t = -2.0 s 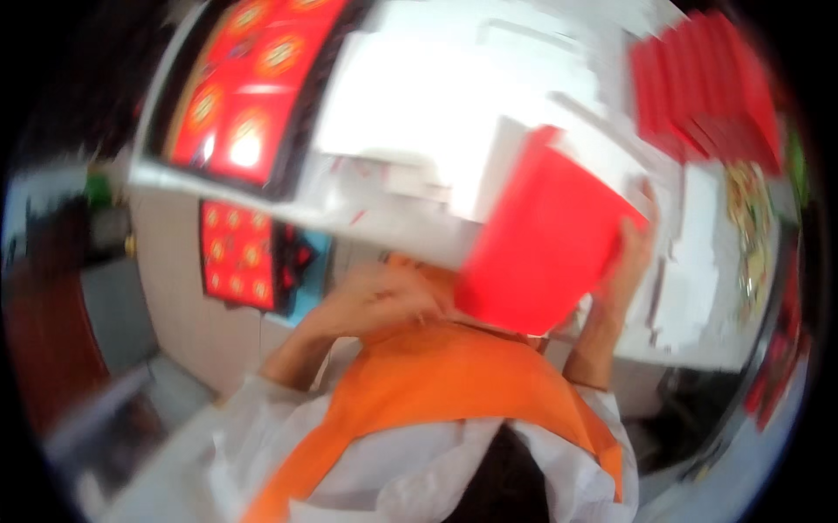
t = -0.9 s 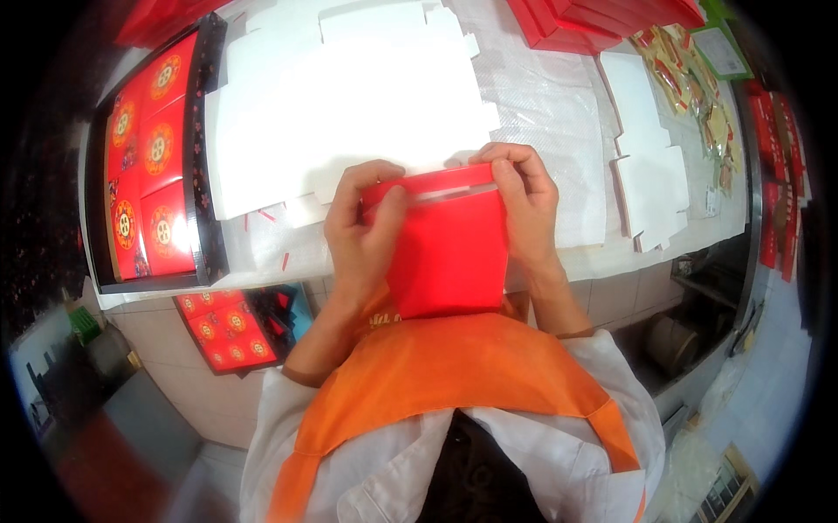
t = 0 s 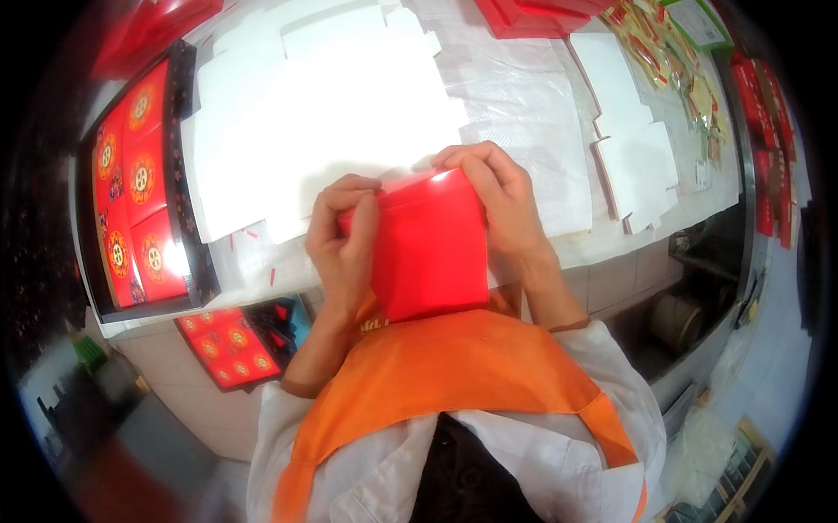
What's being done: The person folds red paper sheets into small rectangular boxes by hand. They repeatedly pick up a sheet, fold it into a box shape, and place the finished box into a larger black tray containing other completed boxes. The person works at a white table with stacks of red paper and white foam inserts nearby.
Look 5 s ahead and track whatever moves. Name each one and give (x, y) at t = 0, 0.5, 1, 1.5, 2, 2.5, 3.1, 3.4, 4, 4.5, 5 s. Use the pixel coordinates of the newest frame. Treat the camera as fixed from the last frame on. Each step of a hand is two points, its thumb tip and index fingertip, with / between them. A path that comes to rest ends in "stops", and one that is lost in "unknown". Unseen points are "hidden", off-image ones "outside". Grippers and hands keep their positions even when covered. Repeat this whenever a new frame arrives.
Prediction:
red paper box: (426, 246) (423, 246) (433, 249) (441, 253) (442, 248) (440, 243) (433, 250) (431, 238) (437, 242) (436, 233) (425, 251)
left hand: (364, 198)/(369, 200) (368, 195)/(371, 198) (397, 194)/(396, 189) (442, 197)/(431, 186) (472, 187)/(472, 178) (477, 197)/(476, 194) (468, 197)/(467, 197) (470, 193)/(464, 196) (431, 189)/(432, 182) (390, 199)/(378, 178) (404, 222)/(389, 206)
right hand: (466, 161)/(446, 164) (461, 166)/(441, 163) (467, 164)/(452, 165) (477, 160)/(460, 161) (482, 151)/(461, 159) (491, 160)/(468, 159) (485, 170)/(460, 173) (490, 178)/(458, 168) (492, 154)/(467, 161) (492, 156)/(467, 132) (468, 157)/(439, 160)

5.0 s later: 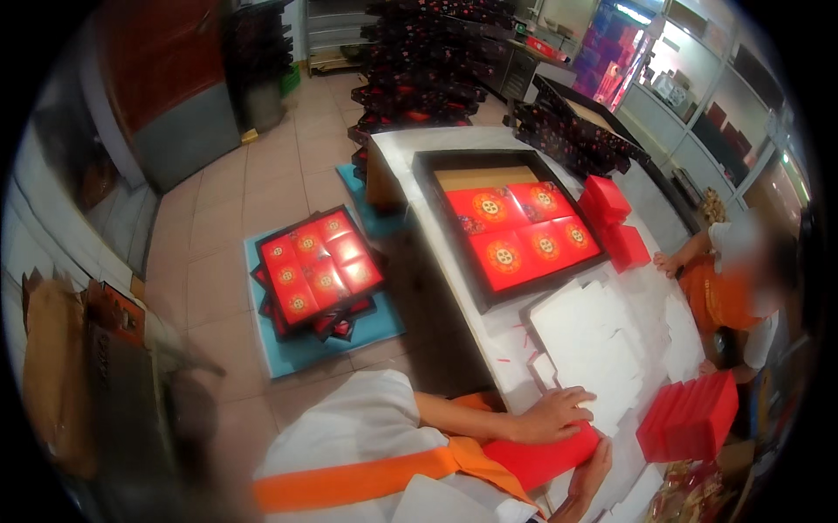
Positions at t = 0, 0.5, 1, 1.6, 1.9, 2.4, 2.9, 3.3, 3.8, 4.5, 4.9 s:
red paper box: (542, 450) (540, 445) (559, 427) stops
right hand: (607, 441)/(593, 432) (592, 435)/(579, 429) (595, 428)/(586, 415) (592, 430)/(583, 417) (598, 424)/(585, 414) (598, 429)/(588, 415) (592, 434)/(585, 421) (595, 432)/(586, 416) (595, 435)/(587, 419) (595, 434)/(587, 418) (591, 439)/(593, 417)

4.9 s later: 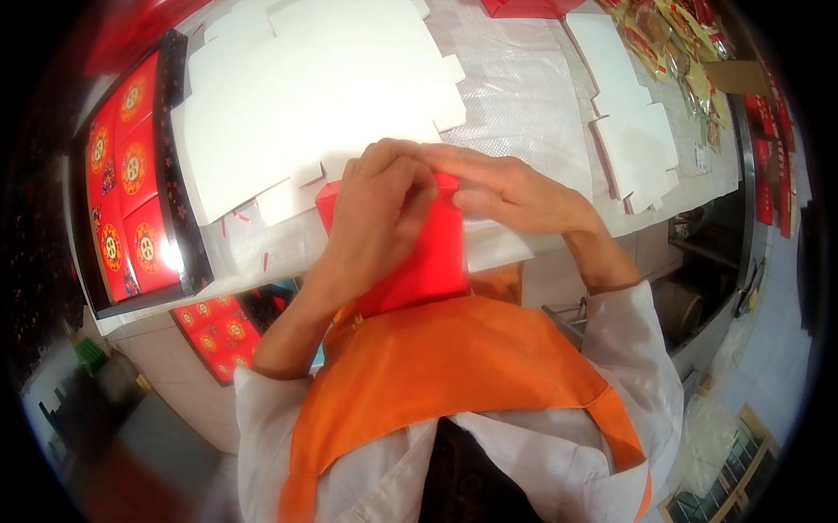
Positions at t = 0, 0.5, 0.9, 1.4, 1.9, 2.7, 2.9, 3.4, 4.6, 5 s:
red paper box: (403, 243) (409, 233) (419, 232) (412, 238) (417, 240) (413, 243) stops
left hand: (421, 190)/(422, 181) (377, 229)/(330, 172) (380, 230)/(338, 176) (366, 227)/(327, 184) (418, 210)/(419, 171) (437, 200)/(430, 185) (427, 199)/(423, 187) (430, 200)/(431, 192) (423, 198)/(425, 187) (434, 202)/(435, 193)
right hand: (457, 190)/(424, 157) (470, 160)/(438, 144) (485, 148)/(452, 138) (478, 185)/(447, 162) (461, 175)/(434, 166) (452, 178)/(435, 161) (450, 175)/(449, 172) (469, 183)/(462, 179) (460, 176)/(451, 178) (460, 174)/(443, 162)

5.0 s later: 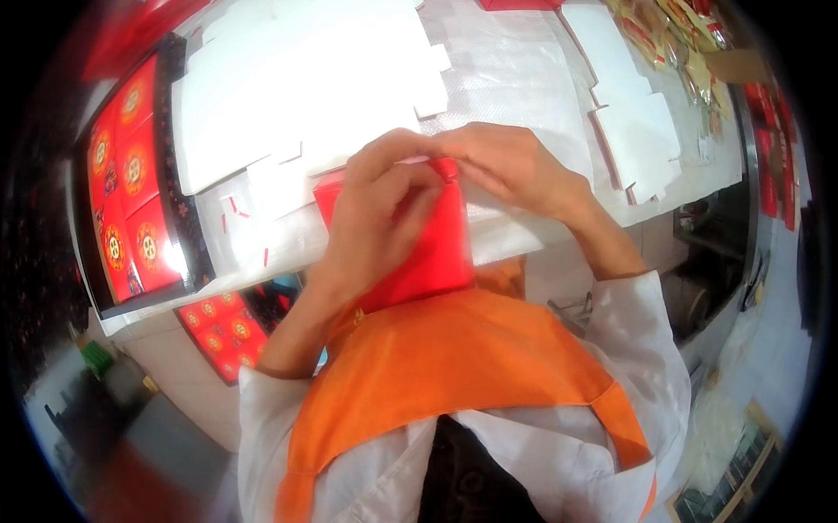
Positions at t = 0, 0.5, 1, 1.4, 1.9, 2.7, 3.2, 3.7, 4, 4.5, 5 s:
red paper box: (406, 233) (402, 231) (405, 233) (406, 234) (406, 230) (407, 232) (403, 233) (405, 235) (407, 236) (422, 219) (319, 114)
left hand: (430, 190)/(431, 181) (426, 194)/(426, 182) (426, 191)/(433, 182) (431, 193)/(432, 186) (440, 188)/(441, 176) (399, 171)/(401, 151) (417, 180)/(419, 173) (420, 184)/(423, 174) (417, 183)/(416, 167) (358, 193)/(342, 168) (227, 127)/(217, 117)
right hand: (457, 162)/(439, 150) (456, 162)/(424, 143) (457, 169)/(430, 154) (456, 176)/(425, 160) (454, 138)/(442, 161) (446, 141)/(419, 146) (447, 153)/(421, 153) (460, 174)/(427, 165) (456, 194)/(435, 172) (455, 167)/(441, 140) (623, 37)/(628, 21)

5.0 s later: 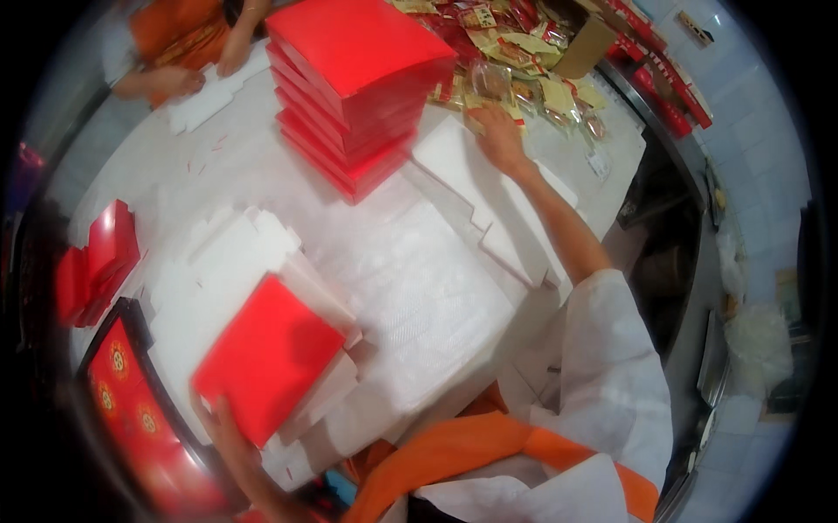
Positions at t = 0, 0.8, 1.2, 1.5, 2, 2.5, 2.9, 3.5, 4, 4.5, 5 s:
red paper box: (272, 358) (302, 365) (306, 375) (309, 378) (305, 372) (307, 380) (379, 411) (370, 432) (370, 434) (372, 432) (365, 412)
gold snack packet: (491, 94) (441, 226) (316, 261) (319, 278) (311, 292) hidden hidden hidden hidden hidden hidden
left hand: (213, 395)/(198, 380) (257, 413)/(234, 399) (270, 429)/(248, 414) (272, 430)/(249, 414) (274, 429)/(252, 414) (285, 437)/(252, 423) (377, 456)/(335, 433) (319, 423)/(296, 426) (318, 417)/(315, 410) (317, 419)/(316, 416) (298, 416)/(290, 410)
right hand: (474, 134)/(470, 114) (482, 185)/(477, 181) (342, 232)/(344, 226) (351, 253)/(359, 247) (352, 289)/(362, 283) (375, 310)/(357, 282) (387, 349)/(372, 343) (384, 367)/(388, 355) (377, 365)/(368, 364) (377, 370)/(372, 376) (399, 412)/(387, 352)

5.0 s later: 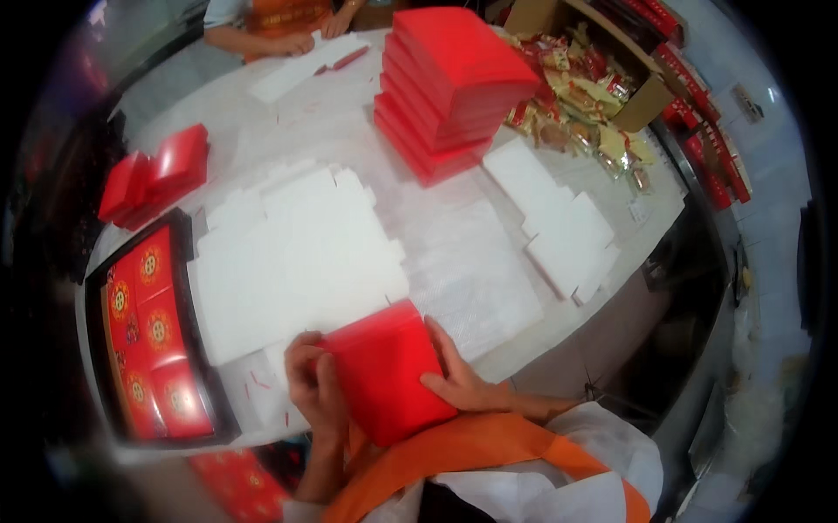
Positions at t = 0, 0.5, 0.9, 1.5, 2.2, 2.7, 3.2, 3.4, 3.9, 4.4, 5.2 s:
red paper box: (388, 371) (481, 22) (508, 102) stops
red and white die-cut box sheet: (296, 268) (296, 268) (304, 276) (317, 268) (285, 263) (361, 321) (384, 327) (389, 339) (391, 365) stops
left hand: (325, 357)/(319, 348) (269, 306)/(259, 277) (227, 338)/(203, 327) (244, 326)/(220, 315) (171, 311)/(170, 296) (253, 376)/(253, 350) (327, 310)/(311, 306) (342, 321)/(326, 321) (367, 360)/(353, 349) (367, 353)/(356, 346) (368, 349)/(360, 341)
right hand: (420, 379)/(423, 322) (551, 9)/(544, 1) (537, 74)/(537, 47) (403, 236)/(401, 205) (399, 235)/(398, 209) (447, 275)/(438, 262) (422, 287)/(404, 270) (413, 279)/(396, 279) (397, 323)/(376, 304) (392, 325)/(369, 310) (393, 324)/(372, 310)

